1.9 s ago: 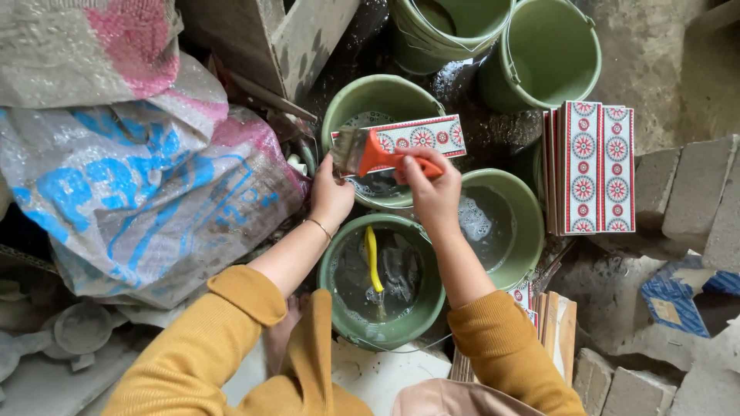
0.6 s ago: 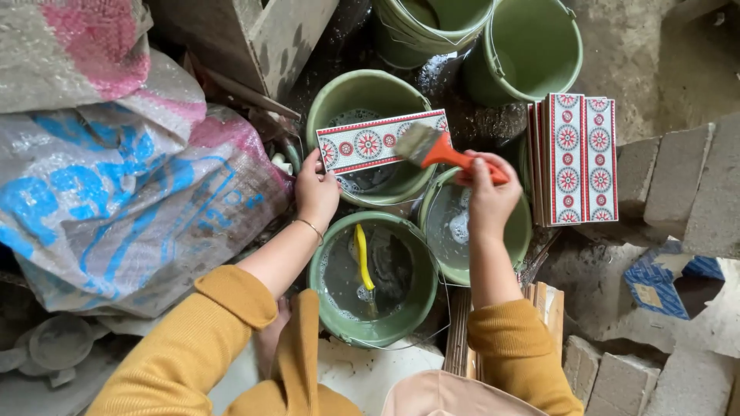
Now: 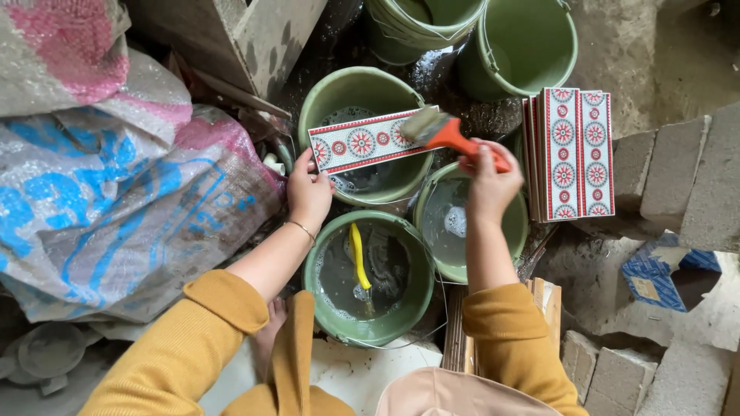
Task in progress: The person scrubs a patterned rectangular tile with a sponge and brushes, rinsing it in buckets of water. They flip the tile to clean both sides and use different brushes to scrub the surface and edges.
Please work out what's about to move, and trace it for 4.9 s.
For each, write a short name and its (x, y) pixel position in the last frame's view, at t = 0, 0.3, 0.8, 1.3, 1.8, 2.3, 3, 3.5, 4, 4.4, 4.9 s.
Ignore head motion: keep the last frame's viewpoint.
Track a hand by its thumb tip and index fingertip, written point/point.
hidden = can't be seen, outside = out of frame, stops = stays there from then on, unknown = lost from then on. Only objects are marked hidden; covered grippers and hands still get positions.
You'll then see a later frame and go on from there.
orange-handled paintbrush: (451, 136) (457, 166) (462, 163) (447, 153) (457, 139) (438, 137) (429, 135) (409, 145) (396, 125) (363, 133) (398, 118)
right hand: (483, 147)/(485, 143) (488, 177)/(489, 173) (496, 179)/(498, 175) (482, 163)/(484, 160) (489, 158)/(490, 153) (473, 149)/(475, 145) (458, 149)/(455, 142) (426, 148)/(420, 142) (420, 130)/(411, 123) (387, 136)/(378, 129) (413, 129)/(406, 120)

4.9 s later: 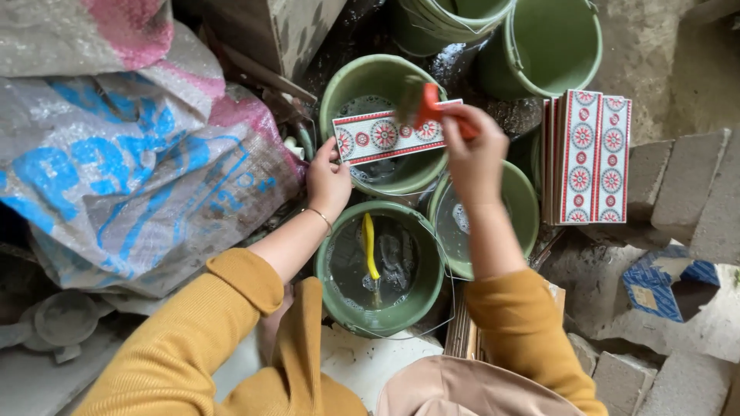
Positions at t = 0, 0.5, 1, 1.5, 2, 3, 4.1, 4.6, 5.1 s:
orange-handled paintbrush: (432, 109) (384, 167) (410, 166) (432, 133) (422, 130) (470, 119) (490, 117) (490, 119) (478, 118)
left hand: (345, 164)/(332, 139) (346, 164)/(333, 138) (350, 163)/(344, 136) (355, 161)/(353, 149) stops
right hand: (446, 121)/(440, 112) (401, 182)/(388, 176) (418, 162)/(424, 158) (458, 125)/(464, 121) (445, 118)/(451, 114) (496, 104)/(502, 101) (519, 104)/(529, 103) (514, 109)/(518, 107) (500, 108)/(508, 104)

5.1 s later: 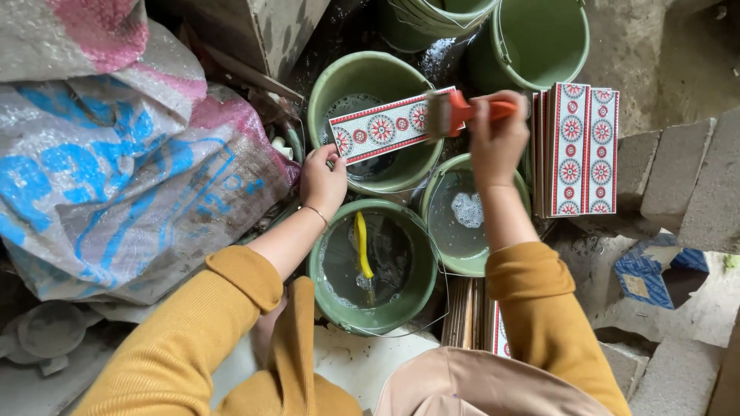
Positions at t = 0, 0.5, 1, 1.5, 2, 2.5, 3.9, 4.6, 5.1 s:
red patterned rectangular tile: (394, 126) (396, 125) (396, 124) (415, 118) (420, 127) (394, 121) stops
orange-handled paintbrush: (464, 112) (401, 131) (487, 127) (457, 157) (481, 144) (404, 163) (398, 154) (392, 119) (364, 130)
left hand: (342, 162)/(336, 151) (340, 162)/(336, 151) (342, 155)/(336, 145) (362, 143)/(351, 119) (358, 160)/(363, 148) (345, 141)/(350, 143) (352, 161)/(351, 155) (349, 158)/(347, 148) (346, 160)/(345, 152)
right hand: (485, 102)/(493, 97) (418, 124)/(423, 120) (497, 116)/(503, 116) (409, 149)/(411, 123) (415, 133)/(418, 131) (377, 200)/(373, 184) (406, 156)/(426, 139) (406, 116)/(421, 110) (375, 128)/(388, 119)

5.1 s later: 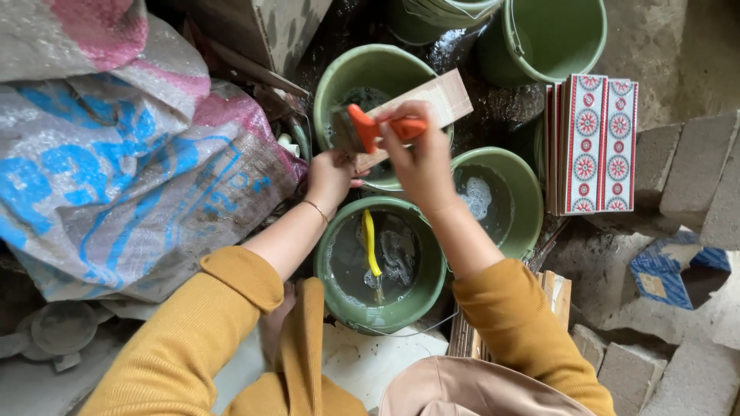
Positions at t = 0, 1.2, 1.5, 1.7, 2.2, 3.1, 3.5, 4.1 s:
red patterned rectangular tile: (407, 119) (407, 130) (408, 129) (409, 128) (409, 123) (402, 133) stops
orange-handled paintbrush: (371, 128) (416, 168) (423, 168) (395, 185) (418, 120) (439, 131) (468, 126) (508, 113)
right hand: (383, 126)/(395, 116) (435, 171)/(449, 168) (439, 172)/(450, 172) (412, 185)/(429, 184) (436, 110)/(449, 105) (455, 120)/(468, 116) (492, 115)/(507, 113) (538, 103)/(552, 102)

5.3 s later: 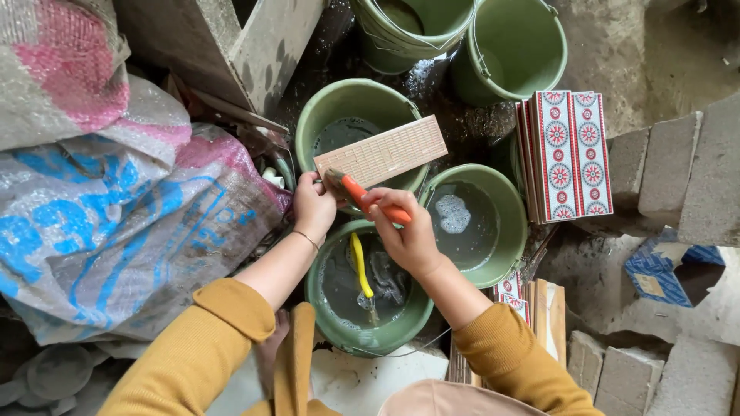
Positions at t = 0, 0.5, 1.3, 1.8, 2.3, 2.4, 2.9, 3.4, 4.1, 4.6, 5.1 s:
red patterned rectangular tile: (382, 155) (374, 156) (371, 147) (372, 147) (376, 146) (374, 148) (391, 122) (405, 119) (424, 128) (413, 144) (398, 156)
orange-handled paintbrush: (358, 195) (465, 160) (394, 187) (374, 151) (343, 172) (346, 169) (398, 164) (399, 177) (388, 180) (470, 134) (463, 136)
left hand: (338, 182)/(327, 174) (334, 179)/(320, 169) (325, 170)/(311, 157) (309, 160)/(318, 158) (301, 151)/(310, 171) (300, 151)/(311, 169) (335, 165)/(332, 159) (376, 144)/(365, 121) (414, 107)/(424, 111) (413, 151)/(388, 83) (397, 162)/(384, 95)
right hand: (371, 207)/(379, 208) (484, 162)/(494, 165) (413, 181)/(409, 175) (399, 140)/(398, 137) (353, 165)/(350, 160) (358, 161)/(357, 154) (409, 161)/(408, 158) (408, 176)/(406, 173) (398, 187)/(397, 181) (503, 132)/(501, 130) (501, 139)/(500, 136)

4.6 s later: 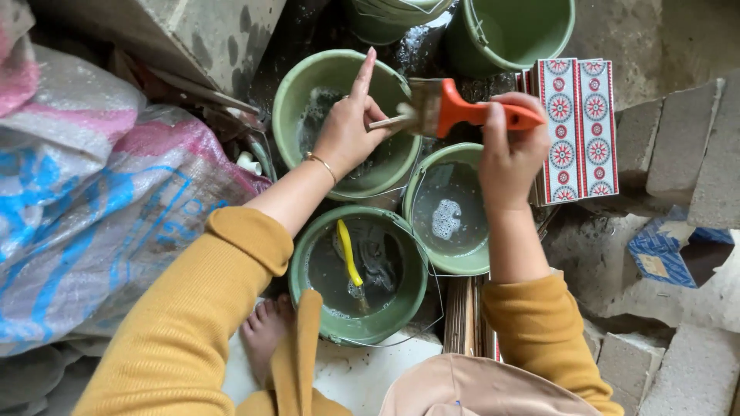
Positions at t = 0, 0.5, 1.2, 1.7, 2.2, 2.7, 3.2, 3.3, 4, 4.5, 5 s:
red patterned rectangular tile: (393, 122) (376, 137) (355, 127) (337, 145) (333, 133) (326, 125) (310, 123) (319, 130) (325, 126) (324, 141) (438, 197)
orange-handled paintbrush: (459, 110) (448, 113) (446, 136) (438, 134) (431, 133) (410, 146) (365, 162) (374, 150) (405, 144) (383, 153) (383, 153)
left hand: (399, 130)/(369, 52) (383, 142)/(364, 66) (350, 125)/(366, 108) (331, 139)/(343, 125) (314, 121)/(312, 107) (295, 108)/(291, 97) (289, 114)/(285, 103) (300, 115)/(299, 105) (282, 103)/(294, 108) (293, 110)/(301, 109) (380, 81)/(381, 59)
right hand: (496, 107)/(494, 104) (494, 115)/(494, 111) (487, 136)/(489, 137) (482, 127)/(482, 129) (475, 147)/(477, 146) (434, 161)/(438, 156) (390, 160)/(386, 154) (419, 156)/(416, 150) (443, 152)/(445, 149) (411, 178)/(421, 149) (348, 300)/(348, 275)

